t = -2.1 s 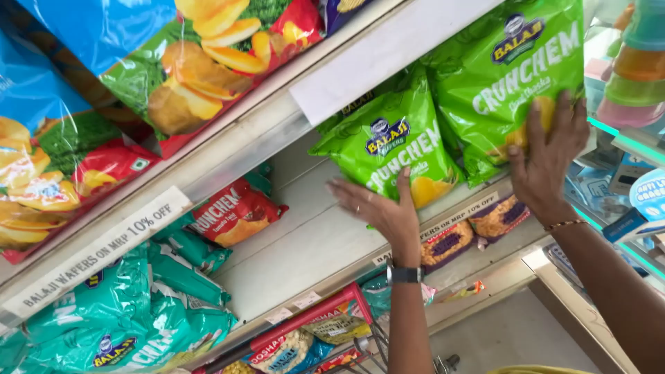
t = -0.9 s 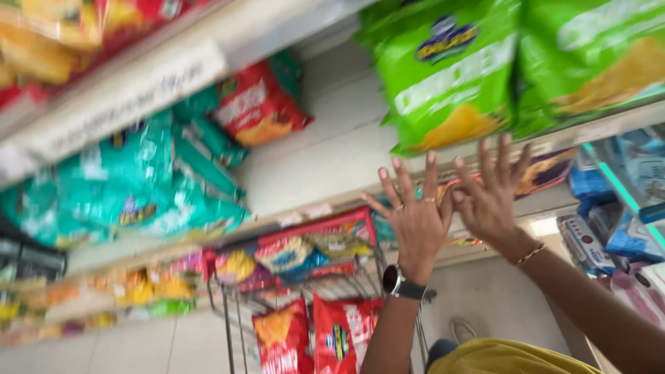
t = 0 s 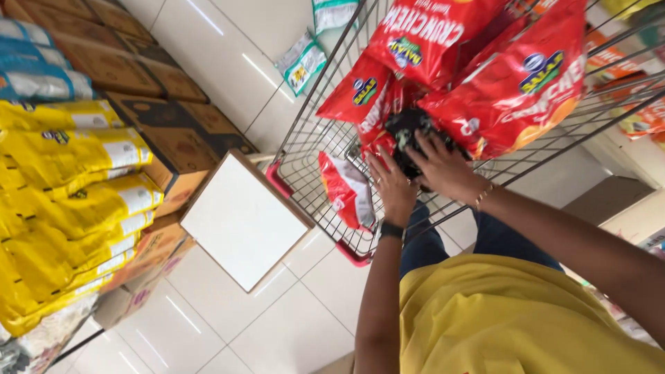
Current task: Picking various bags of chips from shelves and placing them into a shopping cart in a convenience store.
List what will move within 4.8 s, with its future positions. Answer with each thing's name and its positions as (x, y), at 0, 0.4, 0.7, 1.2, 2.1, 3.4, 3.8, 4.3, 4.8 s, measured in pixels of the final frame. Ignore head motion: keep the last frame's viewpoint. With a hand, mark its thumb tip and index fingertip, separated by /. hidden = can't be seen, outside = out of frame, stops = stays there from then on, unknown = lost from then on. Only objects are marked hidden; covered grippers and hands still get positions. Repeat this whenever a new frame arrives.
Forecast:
black patterned cloth: (416, 137) (420, 155) (451, 159) (571, 116) (467, 109) (445, 147) outside (438, 59) (474, 162)
red Crunchem chip bag: (519, 88) (519, 88) (519, 88) (573, 63) (557, 56) (538, 104) (488, 88) (620, 254) (645, 73)
left hand: (423, 180)/(376, 148) (392, 167)/(357, 151) (456, 171)/(443, 151) (478, 106)/(473, 92) (468, 129)/(475, 128) (490, 136)/(497, 127) (369, 113)/(377, 102) (564, 154)/(563, 144) (539, 136)/(518, 64)
right hand: (415, 182)/(404, 147) (428, 156)/(418, 137) (464, 160)/(463, 132) (606, 129)/(639, 110) (492, 153)/(488, 128) (549, 114)/(521, 112) outside (588, 100)/(548, 85) (573, 105)/(536, 96)

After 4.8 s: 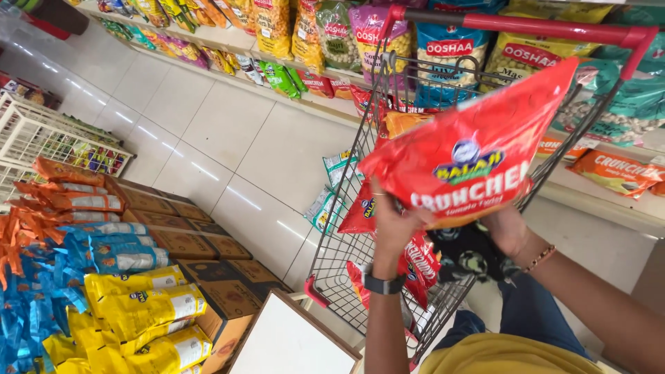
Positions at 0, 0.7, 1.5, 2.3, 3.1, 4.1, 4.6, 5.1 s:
black patterned cloth: (470, 252) (474, 212) (474, 212) hidden hidden hidden hidden hidden
red Crunchem chip bag: (470, 156) (403, 157) outside outside outside outside outside outside
left hand: (431, 204)/(397, 170) (420, 208)/(386, 185) outside outside outside outside outside outside
right hand: (488, 185)/(466, 187) (489, 170)/(488, 153) outside outside outside outside outside outside

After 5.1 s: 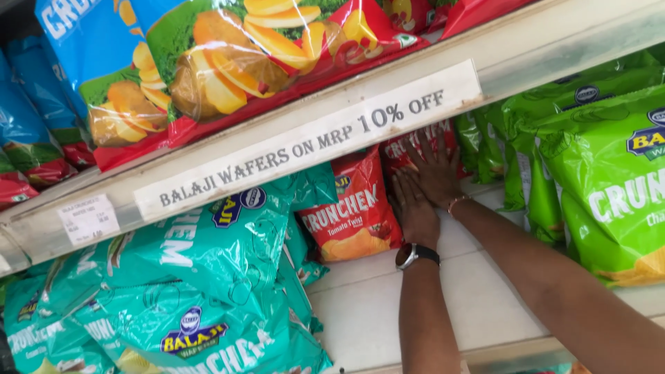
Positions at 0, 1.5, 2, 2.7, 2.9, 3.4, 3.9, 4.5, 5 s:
left hand: (422, 199)/(405, 173) outside outside outside outside unknown
right hand: (404, 170)/(405, 140) outside outside outside outside unknown

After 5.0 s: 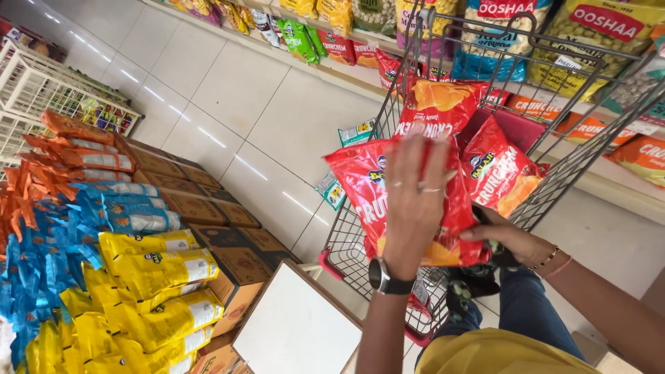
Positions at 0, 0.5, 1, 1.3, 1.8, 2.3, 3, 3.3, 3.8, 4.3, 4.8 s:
black patterned cloth: (478, 270) (493, 218) (457, 239) (465, 231) stops
red Crunchem chip bag: (405, 203) (423, 153) (429, 144) (430, 142) (550, 99) (624, 50) outside outside outside outside outside
left hand: (446, 175)/(440, 136) (429, 206)/(410, 188) (435, 196)/(402, 178) (425, 190)/(397, 174) (496, 161)/(481, 137) (520, 128)/(514, 107) outside outside outside outside outside
right hand: (468, 241)/(455, 205) (486, 176)/(479, 173) (499, 179)/(474, 185) (487, 187)/(491, 172) (632, 60)/(615, 58) outside outside unknown

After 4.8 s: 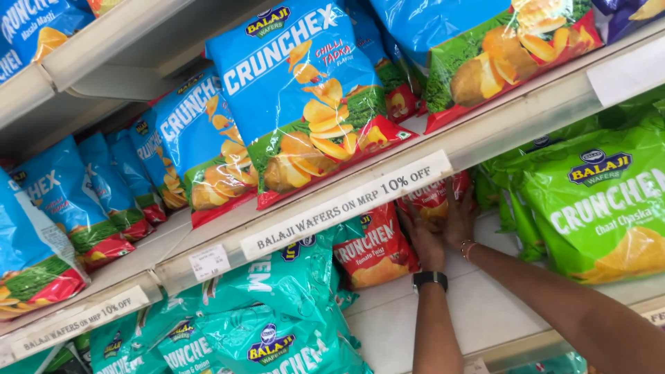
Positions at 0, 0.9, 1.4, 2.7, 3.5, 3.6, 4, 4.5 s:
red Crunchem chip bag: (434, 195) (432, 232) hidden hidden hidden hidden hidden hidden
left hand: (423, 222)/(405, 199) (445, 297)/(413, 256) outside unknown
right hand: (432, 217)/(452, 177) (441, 295)/(465, 243) outside outside outside outside outside outside

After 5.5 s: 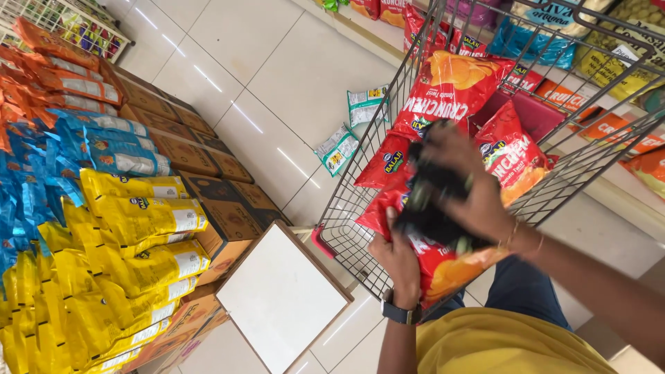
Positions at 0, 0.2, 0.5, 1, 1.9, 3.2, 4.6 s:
black patterned cloth: (436, 192) (438, 230) (466, 208) (472, 196) (451, 219) hidden hidden
red Crunchem chip bag: (426, 239) (402, 181) (387, 195) (382, 174) (405, 157) (654, 109) hidden
left hand: (393, 211)/(405, 213) (360, 205)/(382, 224) (344, 212)/(366, 214) (332, 207)/(352, 196) (342, 195)/(363, 185) (612, 165)/(557, 101) unknown
right hand: (425, 192)/(427, 151) (411, 282)/(398, 245) (469, 190)/(478, 165) (472, 197)/(479, 180) (440, 222)/(444, 204) (640, 174)/outside unknown

